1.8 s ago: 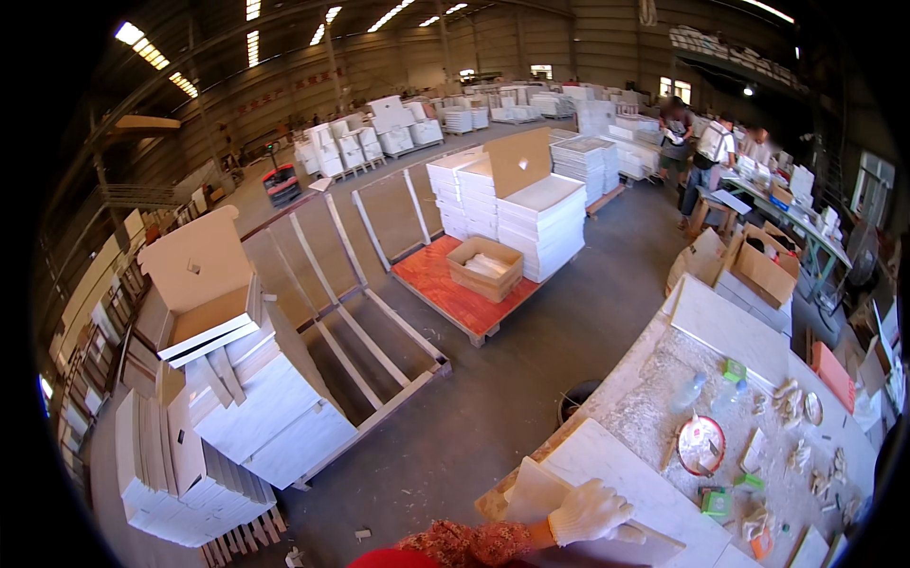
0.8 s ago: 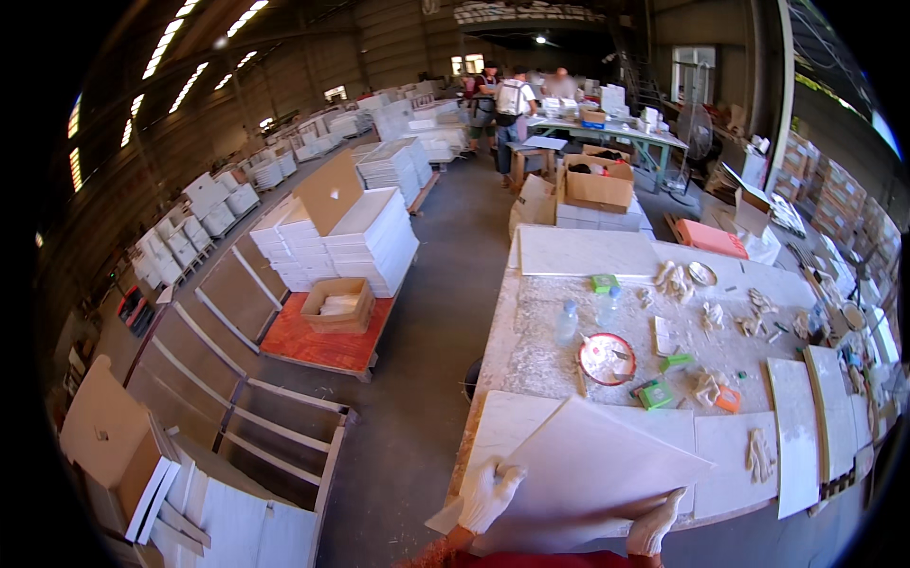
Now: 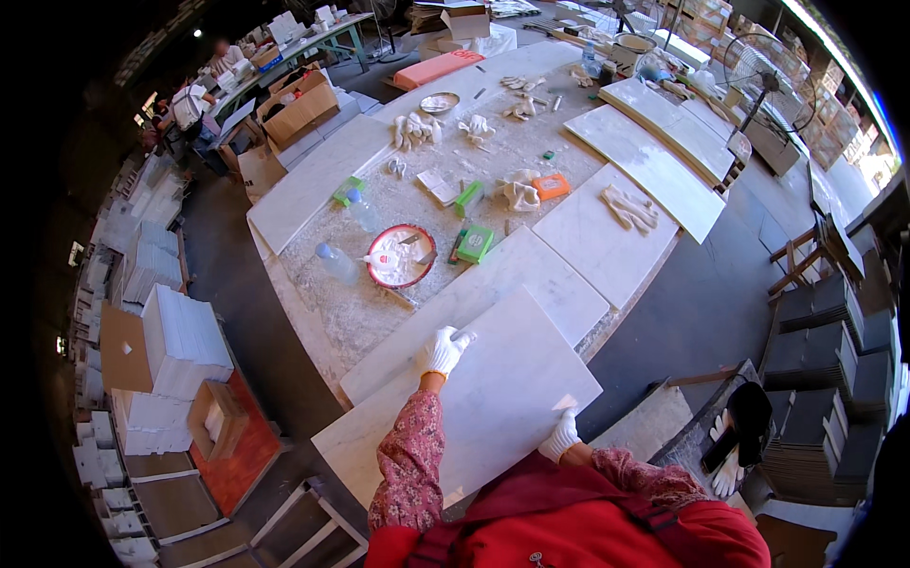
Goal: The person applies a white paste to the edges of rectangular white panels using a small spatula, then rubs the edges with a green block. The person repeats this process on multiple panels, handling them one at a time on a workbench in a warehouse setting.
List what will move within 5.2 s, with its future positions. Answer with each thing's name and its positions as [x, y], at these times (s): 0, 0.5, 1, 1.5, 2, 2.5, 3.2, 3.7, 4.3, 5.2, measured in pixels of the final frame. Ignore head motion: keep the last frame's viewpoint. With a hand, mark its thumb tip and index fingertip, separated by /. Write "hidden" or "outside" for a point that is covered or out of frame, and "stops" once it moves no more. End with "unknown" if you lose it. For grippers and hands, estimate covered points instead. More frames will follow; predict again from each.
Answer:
white marble panel: [469, 402] [466, 409] [457, 385] [438, 386] [435, 390] [444, 386] stops
thin metal spatula blade: [425, 257] [425, 257] [425, 257] [424, 255] [422, 254] [565, 316] [573, 370] [574, 369] [591, 398] [593, 370]
left hand: [475, 334]/[457, 333] [348, 462]/[332, 473] [346, 424]/[340, 434] [497, 390]/[473, 377] [492, 393]/[469, 381] [490, 393]/[468, 379] [522, 348]/[500, 334] stops
right hand: [572, 401]/[541, 406] [572, 396]/[541, 400] [543, 394]/[536, 416] [432, 263]/[430, 232] [429, 258]/[431, 257] [579, 317]/[578, 319] [594, 366]/[583, 362] [597, 369]/[586, 363] [611, 391]/[598, 386] [603, 385]/[598, 366]

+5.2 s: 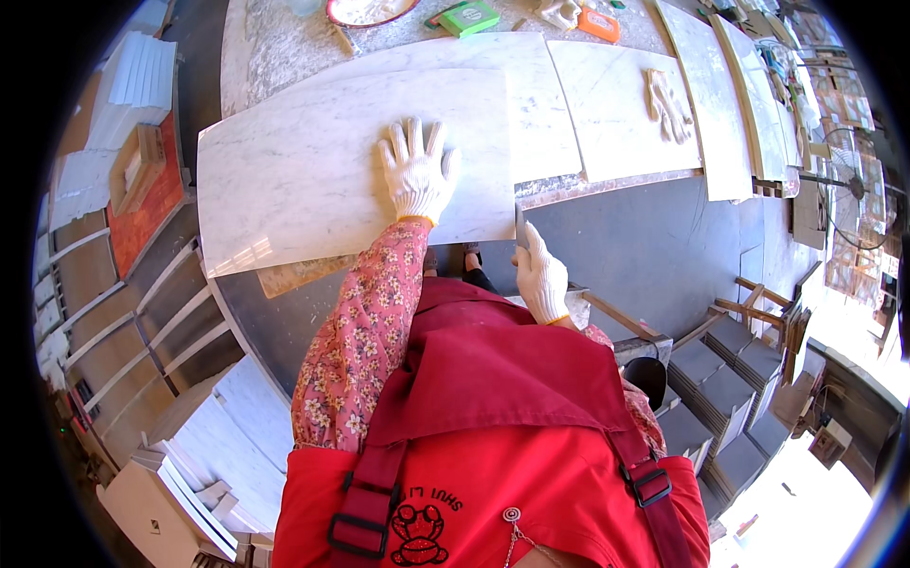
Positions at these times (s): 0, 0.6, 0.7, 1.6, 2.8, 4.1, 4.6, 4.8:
thin metal spatula blade: [520, 227] [518, 224] [518, 221] [520, 226] [514, 218] [437, 29] [371, 12] [371, 12]
left hand: [454, 152]/[438, 124] [455, 152]/[440, 125] [455, 152]/[441, 125] [455, 153]/[440, 125] [452, 156]/[438, 128] [456, 168]/[443, 139] [464, 167]/[448, 139] [467, 167]/[448, 139]
right hand: [522, 251]/[528, 226] [520, 250]/[524, 222] [517, 246]/[522, 218] [520, 254]/[522, 223] [514, 231]/[503, 234] [453, 41]/[448, 33] [469, 51]/[474, 6] [486, 49]/[477, 15]

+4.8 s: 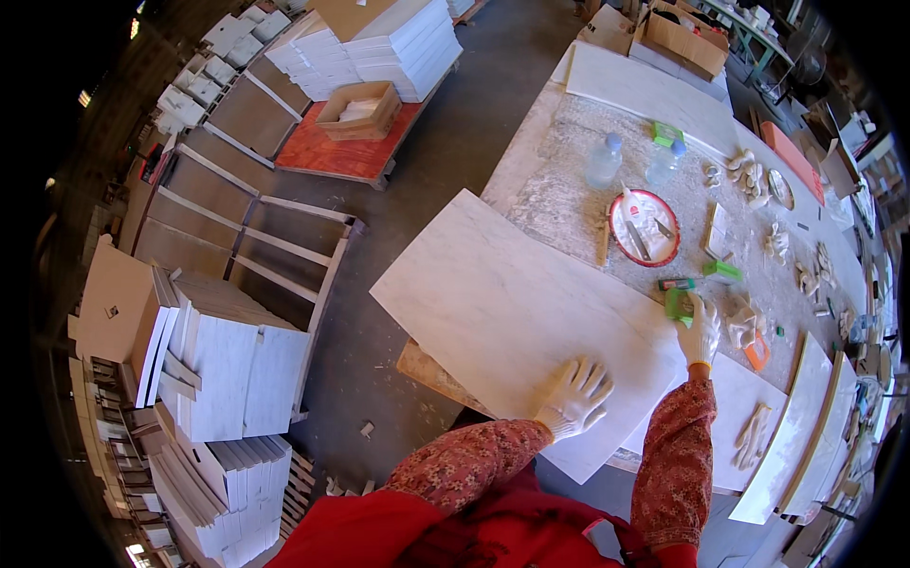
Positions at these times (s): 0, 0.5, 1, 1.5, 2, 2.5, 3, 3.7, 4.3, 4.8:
white marble panel: [519, 327] [530, 321] [531, 319] [547, 340] stops
green sanding block: [680, 305] [681, 388] [624, 457] [595, 478] [557, 490] [597, 462] [551, 485] [579, 477] [583, 476] [570, 488]
right hand: [680, 324]/[696, 293] [669, 392]/[693, 386] [615, 457]/[642, 448] [583, 476]/[621, 468] [549, 480]/[581, 468] [577, 459]/[607, 454] [545, 475]/[575, 465] [595, 468]/[599, 458] [595, 467]/[600, 461] [563, 482]/[589, 478]

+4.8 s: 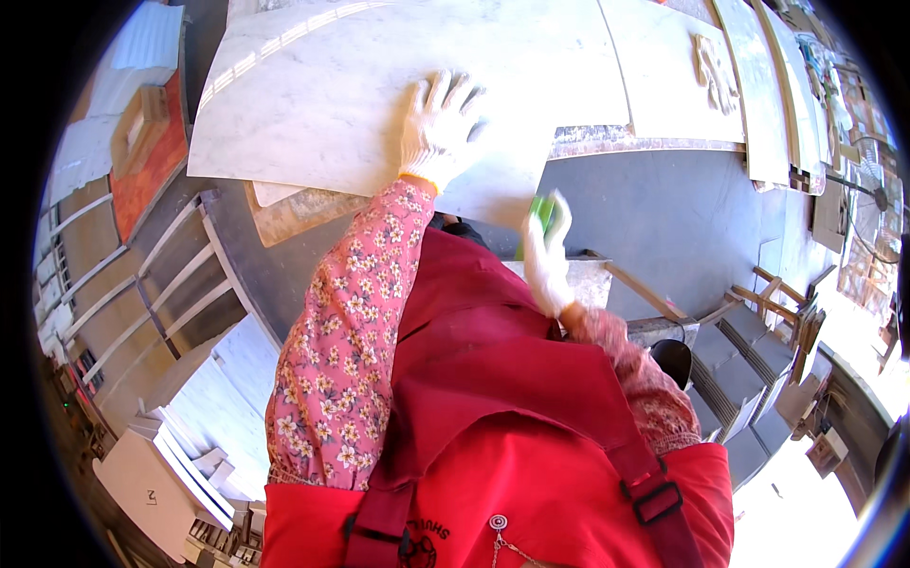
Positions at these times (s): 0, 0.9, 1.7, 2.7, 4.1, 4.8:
white marble panel: [375, 97] [374, 105] [355, 113] [378, 99] [377, 103] [371, 110]
green sanding block: [542, 216] [556, 238] [524, 232] [528, 230] [559, 199] [559, 237]
right hand: [529, 217]/[558, 194] [537, 256]/[556, 212] [512, 238]/[523, 201] [517, 246]/[504, 205] [550, 195]/[578, 166] [548, 251]/[572, 202]

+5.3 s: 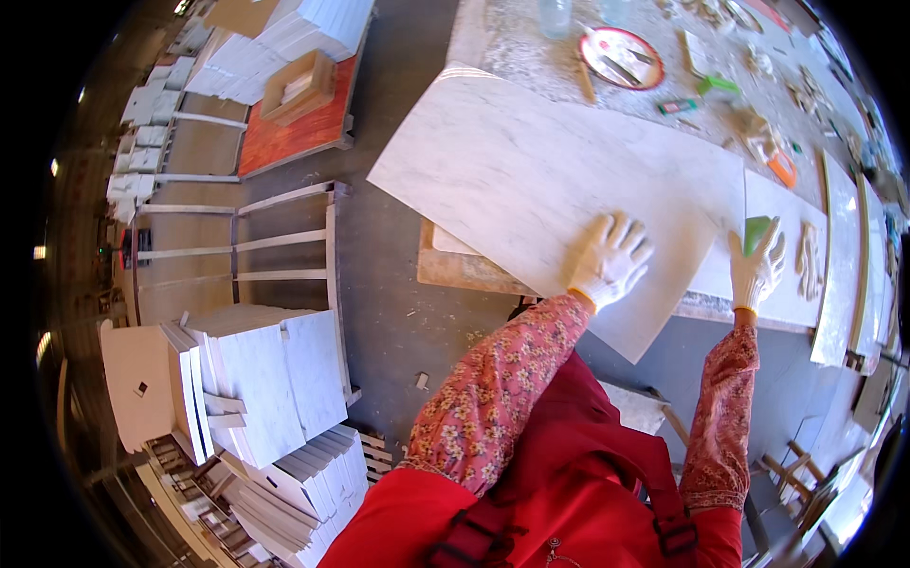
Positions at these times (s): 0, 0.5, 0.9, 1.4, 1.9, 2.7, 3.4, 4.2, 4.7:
white marble panel: [547, 199] [553, 207] [547, 202] [551, 214] [553, 218] [560, 244] [556, 215] [598, 194] [601, 190]
left hand: [643, 267]/[645, 242] [433, 136]/[419, 119] [404, 140]/[392, 143] [396, 277]/[391, 290] [406, 317]/[401, 317] [396, 307]/[412, 303] [399, 328]/[414, 325] [605, 110]/[591, 121] [602, 98]/[590, 118]
right hand: [733, 233]/[773, 218] [616, 367]/[632, 332] [653, 260]/[689, 254] [659, 191]/[680, 169] [657, 185]/[689, 161] [708, 172]/[704, 187] [672, 112]/[675, 141] [653, 120]/[658, 132] [622, 88]/[632, 90]

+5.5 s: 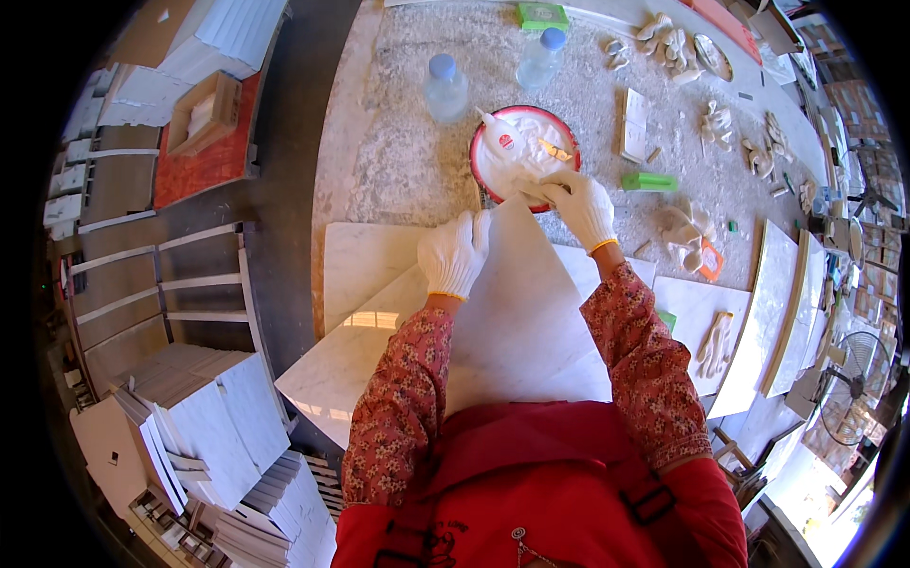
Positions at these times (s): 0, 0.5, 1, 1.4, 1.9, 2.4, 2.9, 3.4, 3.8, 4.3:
small white glue bottle with red label: [500, 136] [500, 136] [500, 136] [500, 136] [500, 128] [541, 204] [542, 221] [546, 222] [546, 220] [530, 167]
right hand: [549, 185]/[550, 182] [563, 207]/[560, 202] [562, 213]/[559, 206] [555, 192]/[552, 189] [502, 139]/[520, 130] [541, 210]/[554, 191] [541, 225]/[550, 209] [541, 223]/[549, 207] [541, 220]/[548, 206] [530, 168]/[531, 161]

